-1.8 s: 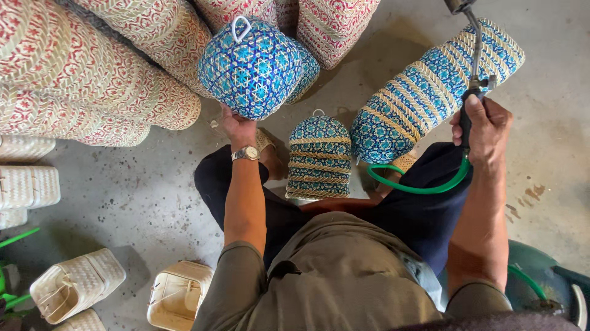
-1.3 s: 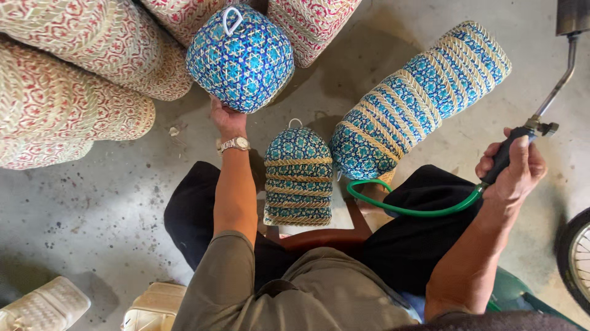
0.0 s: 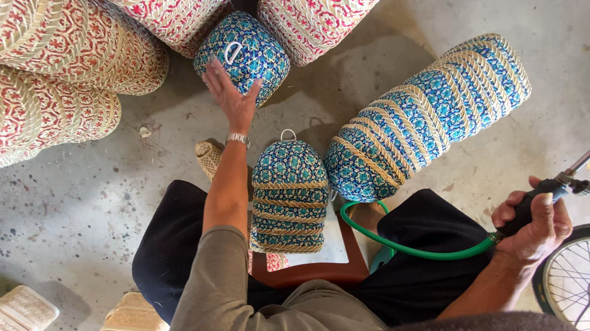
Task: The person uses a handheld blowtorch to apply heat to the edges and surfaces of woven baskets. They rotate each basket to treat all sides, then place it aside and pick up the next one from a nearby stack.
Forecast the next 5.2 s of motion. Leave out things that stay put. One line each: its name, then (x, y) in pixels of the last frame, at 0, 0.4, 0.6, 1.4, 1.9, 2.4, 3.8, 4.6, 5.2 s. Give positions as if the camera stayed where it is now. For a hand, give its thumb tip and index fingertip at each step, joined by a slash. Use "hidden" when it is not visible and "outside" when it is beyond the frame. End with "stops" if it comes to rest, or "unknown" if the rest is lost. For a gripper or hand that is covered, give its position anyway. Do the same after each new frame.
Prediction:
blowtorch with green hose: (559, 184) (551, 182) (552, 178) (574, 188) outside (462, 188) (442, 170) (427, 177) (428, 163)
blue woven basket with loop: (242, 58) (268, 75) stops
blue woven basket with loop: (288, 243) (288, 243) (288, 243) (300, 229) (286, 217) (303, 224) (313, 268) (323, 311) (346, 318)
nested blue woven baskets: (289, 191) (289, 191) (289, 191) (299, 182) (296, 175) (338, 170) (366, 196) (373, 212) (291, 263)
left hand: (261, 81)/(214, 61) (259, 97)/(241, 73) (263, 130)/(247, 120) (280, 218)/(276, 211) (273, 183)/(270, 176) (309, 187)/(311, 192) (304, 215)/(301, 222) (323, 234)/(324, 235) (311, 251)/(317, 240)
right hand: (544, 195)/(531, 192) (536, 190)/(526, 186) (538, 186)/(529, 182) (547, 196)/(538, 193) (559, 216)/(555, 208) (432, 194)/(435, 199) (406, 181)/(416, 179) (387, 200)/(406, 185) (393, 174)/(413, 177)

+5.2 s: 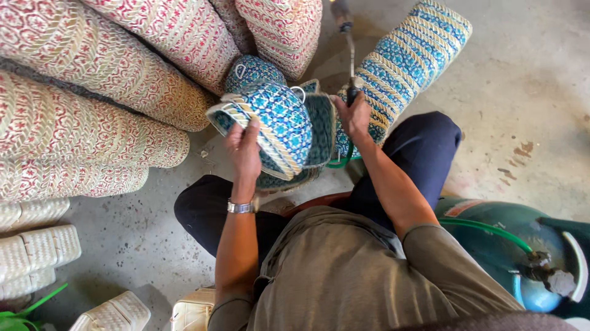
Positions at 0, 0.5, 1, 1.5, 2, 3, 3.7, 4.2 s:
blowtorch with green hose: (353, 83) (318, 96) (330, 97) (367, 92) (371, 99) (320, 138) (330, 129) (328, 100)
blue woven basket with loop: (262, 129) (266, 117) (268, 127) (262, 84) (220, 107) (159, 112) (156, 110) (190, 127)
blue woven basket with loop: hidden hidden hidden (324, 113) (314, 96) stops
left hand: (253, 123)/(258, 120) (276, 106)/(286, 110) (285, 109)/(288, 118) (284, 116)/(282, 125) (185, 108)/(195, 97) (88, 140)/(106, 114) (81, 138)/(100, 107) (123, 116)/(144, 136)
right hand: (330, 98)/(352, 100) (291, 128)/(322, 112) (298, 122)/(331, 114) (338, 108)/(357, 109) (367, 112)/(370, 126) (326, 155)/(341, 153) (339, 142)/(351, 151) (333, 115)/(345, 124)

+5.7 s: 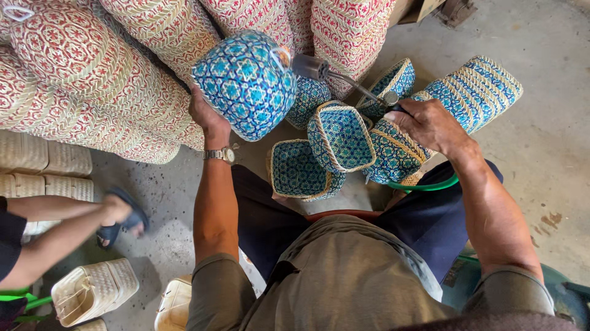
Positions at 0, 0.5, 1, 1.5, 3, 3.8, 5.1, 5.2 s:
blowtorch with green hose: (385, 101) (397, 103) (379, 117) (374, 105) (377, 86) (377, 92) (349, 104) (348, 106)
blue woven basket with loop: (245, 85) (247, 86) (256, 91) (239, 82) (311, 107) (324, 138) (290, 85) (293, 80)
left hand: (190, 86)/(203, 77) (192, 85)/(207, 70) (218, 77)/(226, 65) (266, 102)/(266, 99) (358, 148)/(348, 122) (282, 124)/(278, 127) (272, 122)/(261, 110) (275, 121)/(264, 109)
right hand: (386, 121)/(395, 121) (396, 115)/(405, 131) (384, 130)/(392, 127) (379, 121)/(384, 112) (363, 107)/(380, 103) (374, 109)/(387, 104) (350, 121)/(364, 118) (347, 122)/(358, 119)

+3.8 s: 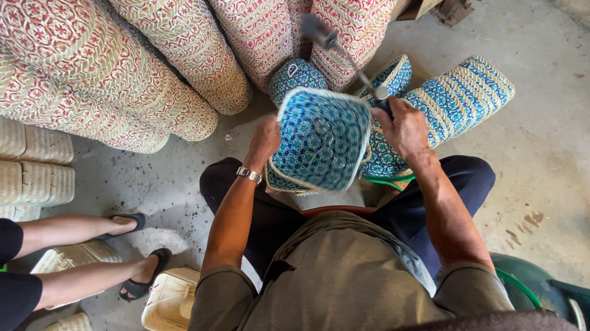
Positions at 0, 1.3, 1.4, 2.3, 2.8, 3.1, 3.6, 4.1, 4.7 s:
blowtorch with green hose: (378, 95) (349, 105) (348, 107) (337, 117) (342, 137) (351, 118) (353, 119) (366, 112) (380, 127)
blue woven basket with loop: (321, 138) (289, 84) (292, 79) (258, 63) (225, 67) (240, 78) (253, 71) (266, 71) (281, 72)
left hand: (279, 123)/(276, 126) (270, 120)/(259, 107) (273, 119)/(262, 107) (260, 112)/(240, 107) (246, 111)/(230, 112) (255, 124)/(233, 120) (259, 118)/(236, 115) (254, 114)/(236, 102) (257, 106)/(252, 95)
right hand: (374, 111)/(387, 107) (350, 123)/(363, 120) (346, 123)/(358, 120) (337, 135)/(352, 133) (346, 154)/(357, 149) (352, 138)/(362, 132) (354, 140)/(366, 140) (364, 130)/(377, 130) (377, 145)/(385, 145)

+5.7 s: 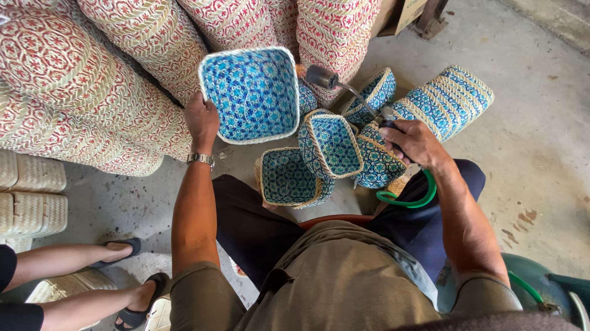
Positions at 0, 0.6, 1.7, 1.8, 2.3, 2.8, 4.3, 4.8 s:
blowtorch with green hose: (382, 116) (381, 103) (370, 103) (371, 113) (350, 140) (433, 107) (474, 104) (467, 99)
blue woven basket with loop: (250, 95) (270, 88) (257, 114) (253, 108) (218, 84) (242, 82) (279, 68) (284, 65)
left hand: (210, 100)/(208, 100) (230, 115)/(208, 88) (254, 142)/(258, 139) (231, 136)/(233, 132) (201, 120)/(208, 106) (223, 113)/(229, 100) (283, 92)/(259, 86) (298, 90)/(291, 64)
right hand: (383, 130)/(384, 143) (373, 119)/(380, 131) (374, 115)/(378, 132) (377, 120)/(380, 134) (354, 152)/(359, 160) (433, 115)/(424, 123) (477, 114)/(459, 122) (470, 108)/(453, 116)

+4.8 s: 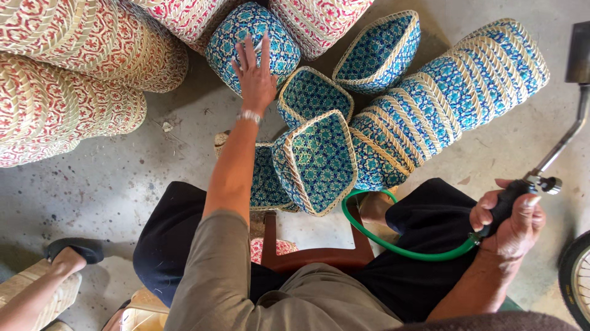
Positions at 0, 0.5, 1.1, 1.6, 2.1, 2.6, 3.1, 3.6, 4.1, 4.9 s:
blowtorch with green hose: (533, 180) (527, 187) (431, 226) (384, 259) (356, 244) (365, 248) (333, 259) (334, 257) (406, 205) (343, 261)
blue woven basket with loop: (253, 49) (244, 67) stops
blue woven basket with loop: (315, 163) (318, 170) (273, 134) (261, 143) (265, 141) (238, 136) (241, 141) (246, 125) (300, 163) (289, 145)
left hand: (277, 75)/(265, 36) (293, 166)/(266, 139) (232, 197)/(215, 170) (218, 214)/(183, 187) (225, 218)/(187, 192) (219, 217)/(169, 203) (215, 227)/(166, 212) (232, 206)/(215, 188) (253, 257)/(237, 217) (250, 208)/(244, 195)
right hand: (534, 203)/(501, 195) (519, 204)/(497, 194) (431, 243)/(421, 242) (378, 280)/(388, 274) (353, 268)/(366, 262) (362, 270)/(377, 264) (339, 276)/(352, 267) (332, 283)/(348, 267) (374, 225)/(393, 225) (346, 279)/(358, 271)

